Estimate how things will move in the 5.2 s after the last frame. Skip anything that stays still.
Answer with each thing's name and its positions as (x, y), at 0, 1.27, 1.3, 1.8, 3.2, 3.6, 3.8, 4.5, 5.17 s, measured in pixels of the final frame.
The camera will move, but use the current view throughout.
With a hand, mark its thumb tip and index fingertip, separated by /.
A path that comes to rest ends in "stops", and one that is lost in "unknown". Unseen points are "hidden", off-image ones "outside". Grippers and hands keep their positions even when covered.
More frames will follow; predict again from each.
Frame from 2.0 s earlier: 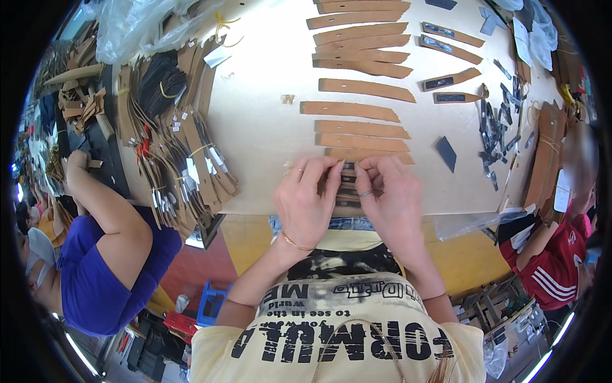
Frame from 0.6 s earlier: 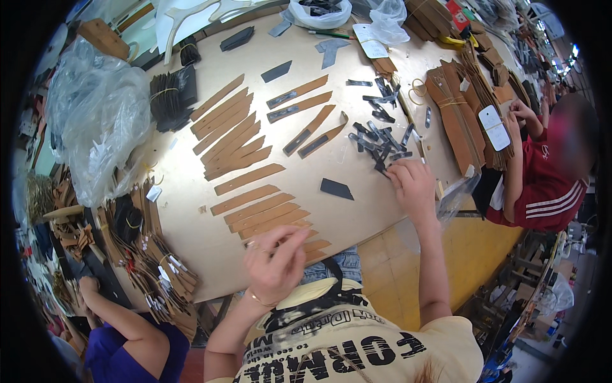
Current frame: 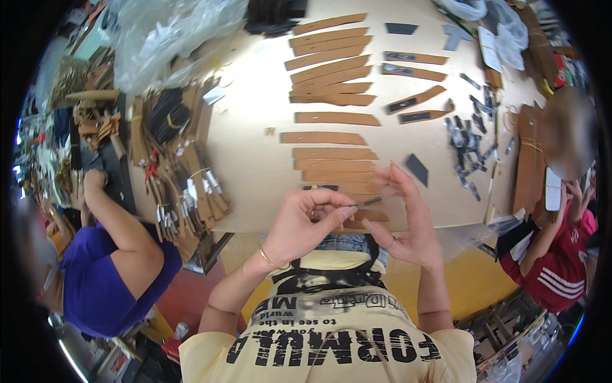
small black strip: (348, 207) (325, 179) (325, 179) (320, 180) hidden hidden hidden hidden (319, 178)
small black strip: hidden hidden hidden hidden hidden hidden (460, 173) (320, 174) (314, 164)
left hand: (351, 210)/(355, 205) (314, 182)/(310, 181) (314, 183)/(310, 182) (307, 197)/(319, 174) (329, 161)/(351, 146) (408, 173)/(416, 161) (423, 171)/(422, 163) (308, 181)/(306, 177) (306, 175)/(299, 172)
right hand: (365, 223)/(383, 171) (340, 184)/(354, 156) (340, 184)/(354, 157) (341, 196)/(329, 180) (459, 167)/(470, 160) (456, 164)/(462, 161) (441, 180)/(450, 169) (338, 180)/(343, 154) (334, 172)/(353, 144)

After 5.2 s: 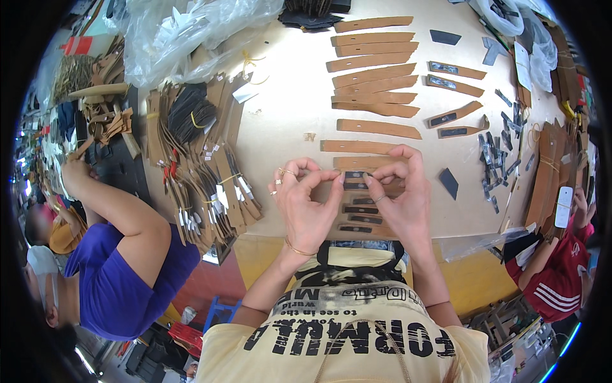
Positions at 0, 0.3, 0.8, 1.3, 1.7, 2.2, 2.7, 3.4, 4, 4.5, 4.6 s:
small black strip: hidden hidden hidden hidden (497, 163) (482, 176) (477, 138) (494, 157) (357, 110) (408, 185) (410, 209)
left hand: (339, 180)/(333, 177) (338, 180)/(332, 176) (324, 198)/(341, 177) (314, 184)/(325, 168) (402, 190)/(417, 178) (471, 168)/(467, 158) (458, 144)/(462, 128) (458, 163)/(472, 145) (333, 121)/(343, 110) (368, 196)/(386, 182) (365, 212)/(390, 203)
right hand: (368, 179)/(389, 153) (368, 179)/(387, 155) (359, 195)/(360, 172) (480, 171)/(494, 161) (487, 165)/(490, 162) (475, 180)/(479, 175) (497, 171)/(503, 166) (470, 170)/(473, 164) (511, 232)/(506, 233) (515, 215)/(526, 204) (466, 203)/(467, 185)

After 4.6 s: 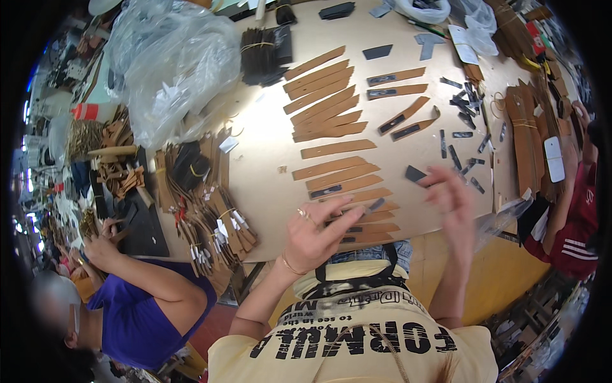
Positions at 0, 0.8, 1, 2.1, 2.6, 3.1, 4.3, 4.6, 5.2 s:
small black strip: (373, 207) (325, 186) (325, 183) (325, 182) stops
small black strip: hidden hidden hidden hidden hidden hidden hidden (452, 110) (477, 122)
left hand: (341, 222)/(358, 208) (319, 189)/(317, 182) (319, 186)/(317, 180) (305, 207)/(318, 188) (242, 169)/(242, 143) unknown
right hand: (440, 192)/(437, 175) (338, 189)/(337, 178) (338, 184)/(340, 164) (350, 193)/(336, 179) (551, 154)/(556, 131) (579, 145)/(581, 123) (454, 112)/(461, 109) (457, 119)/(458, 118) (480, 133)/(478, 130)

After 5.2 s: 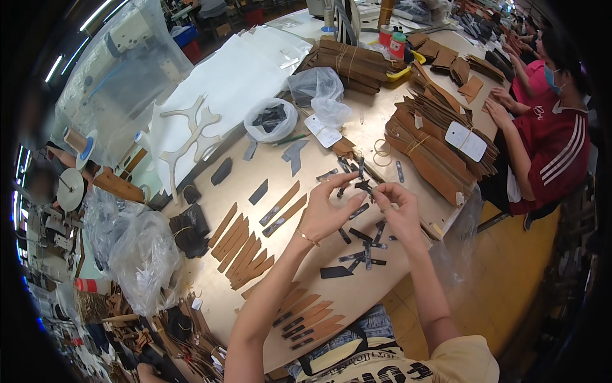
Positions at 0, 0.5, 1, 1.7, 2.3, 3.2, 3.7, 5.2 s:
small black strip: (366, 188) (311, 177) (280, 253) (257, 311) (257, 305) (256, 307) (261, 305) hidden
left hand: (357, 194)/(354, 175) (304, 180)/(310, 183) (280, 272)/(291, 254) (261, 311)/(260, 305) (260, 310)/(256, 306) (268, 326)/(260, 309) (267, 327)/(260, 309) (317, 183)/(317, 181)
right hand: (375, 194)/(373, 192) (369, 197)/(371, 190) (295, 246)/(285, 243) (268, 304)/(265, 297) (274, 299)/(269, 285) (272, 301)/(268, 283) (272, 320)/(265, 299) (360, 197)/(348, 186)

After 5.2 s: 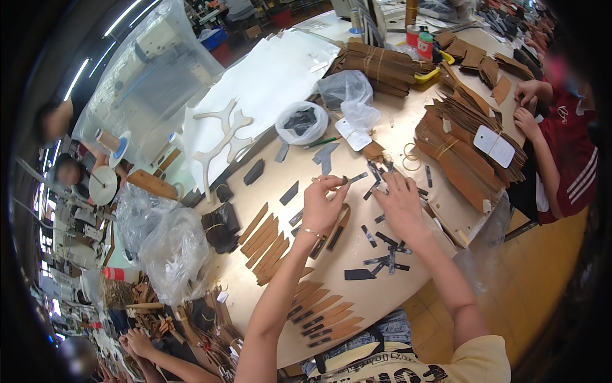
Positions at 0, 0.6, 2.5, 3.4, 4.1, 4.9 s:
small black strip: (342, 181) (273, 257) (277, 287) (277, 293) stops
left hand: (347, 186)/(347, 184) (279, 256)/(285, 245) (282, 293)/(277, 287) (272, 305)/(273, 291) (284, 303)/(277, 289) (332, 267)/(333, 253)
right hand: (389, 201)/(377, 190) (289, 263)/(289, 257) (297, 283)/(294, 266) (385, 218)/(381, 206) (380, 199)/(376, 194) (344, 261)/(348, 259)

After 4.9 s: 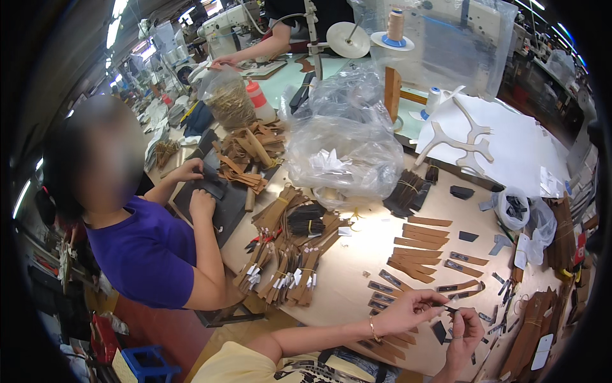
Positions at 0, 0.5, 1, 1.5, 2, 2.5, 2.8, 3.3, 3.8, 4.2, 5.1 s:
small black strip: (447, 308) (413, 280) (364, 263) (378, 274) (391, 283) (394, 284) (390, 282) (393, 281) stops
left hand: (441, 310)/(447, 302) (397, 280)/(402, 277) (352, 263)/(355, 261) (367, 275)/(370, 272) (382, 287)/(384, 286) (341, 246)/(338, 227) (379, 281)/(383, 272) (387, 276)/(385, 271) (387, 275)/(385, 271) (381, 277)/(384, 270) (380, 275)/(392, 258)
right hand: (455, 316)/(455, 317) (423, 281)/(422, 273) (407, 280)/(410, 271) (400, 279)/(402, 275) (414, 279)/(419, 266) (396, 292)/(409, 274) (398, 287)/(411, 270) (398, 287)/(413, 275) (397, 286)/(412, 274) (396, 290)/(400, 279) (409, 288)/(406, 264)

